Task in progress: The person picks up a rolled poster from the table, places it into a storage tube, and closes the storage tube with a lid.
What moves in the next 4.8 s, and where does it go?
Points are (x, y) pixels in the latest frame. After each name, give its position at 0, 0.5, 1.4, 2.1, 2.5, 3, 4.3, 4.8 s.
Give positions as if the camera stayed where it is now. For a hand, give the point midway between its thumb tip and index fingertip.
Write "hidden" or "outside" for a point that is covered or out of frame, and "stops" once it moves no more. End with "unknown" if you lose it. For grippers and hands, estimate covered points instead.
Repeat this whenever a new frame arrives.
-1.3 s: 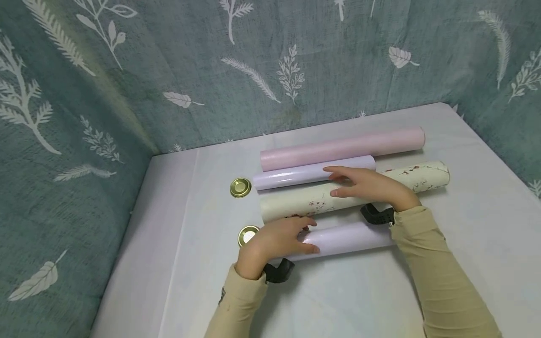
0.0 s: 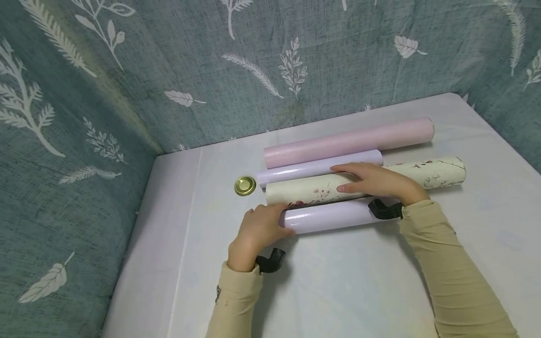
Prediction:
rolled lavender-white poster: (331, 217) (320, 214) (298, 210) (274, 206) (251, 200) (238, 189) (222, 203) (220, 204)
cream floral storage tube: (368, 182) (368, 182) (368, 182) (367, 183) (367, 180) (367, 181) (388, 179) (389, 179)
left hand: (285, 221) (267, 214) (240, 197) (213, 188) (192, 194) (176, 200) (158, 207) (154, 209)
right hand: (327, 178) (326, 178) (321, 184) (317, 186) (319, 182) (319, 184) (335, 184) (337, 184)

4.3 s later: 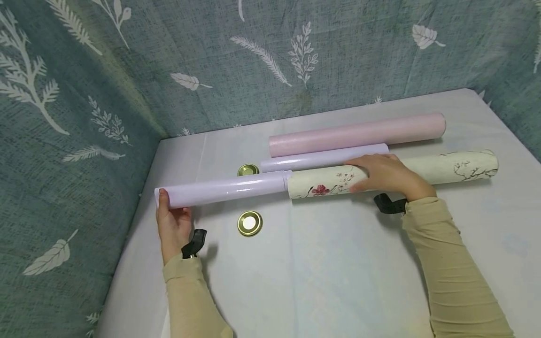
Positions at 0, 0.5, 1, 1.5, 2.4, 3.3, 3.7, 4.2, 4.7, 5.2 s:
left hand: (161, 190) (156, 192) (155, 192) (164, 189) (190, 187) (226, 181) (225, 182) stops

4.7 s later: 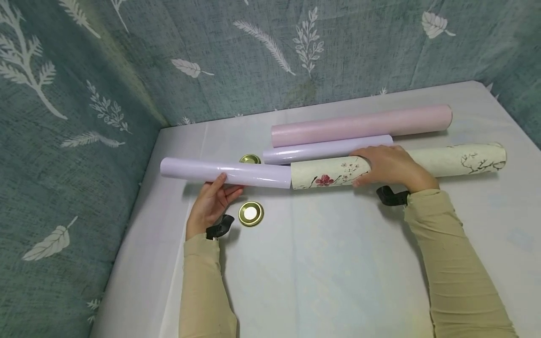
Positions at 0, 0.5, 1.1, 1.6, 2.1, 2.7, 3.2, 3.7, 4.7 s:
rolled lavender-white poster: (230, 173) (229, 173) (230, 174) (230, 174) (231, 174) (232, 175) (233, 177) (236, 178) (243, 177)
left hand: (222, 175) (224, 175) (224, 176) (223, 176) (224, 177) (227, 177) (223, 176) (222, 174) (207, 170)

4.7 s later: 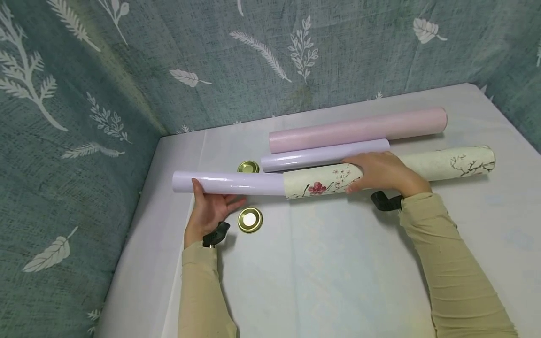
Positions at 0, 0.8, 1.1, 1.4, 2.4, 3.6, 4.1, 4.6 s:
rolled lavender-white poster: (242, 183) (246, 183) (246, 183) (252, 182) (256, 183) (270, 187) (271, 186) (275, 185)

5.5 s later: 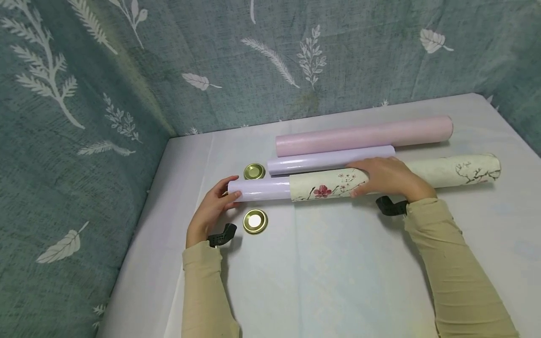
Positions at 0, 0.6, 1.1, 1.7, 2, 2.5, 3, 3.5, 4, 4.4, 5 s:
left hand: (234, 184) (238, 187) (241, 186) (243, 185) (244, 186) (246, 186) (248, 186) (250, 186) (252, 187) (254, 188) (259, 188)

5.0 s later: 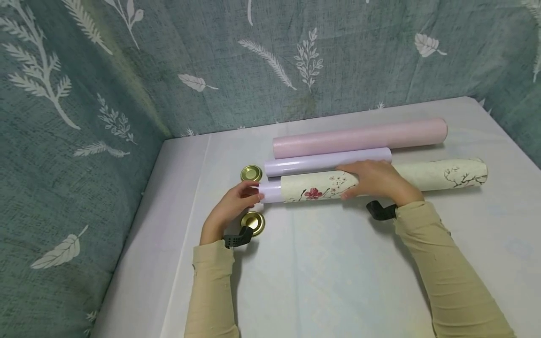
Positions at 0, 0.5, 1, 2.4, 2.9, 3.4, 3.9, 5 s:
left hand: (256, 190) (259, 190) (263, 187) (273, 188) (277, 188) (277, 188) (274, 189) (251, 208)

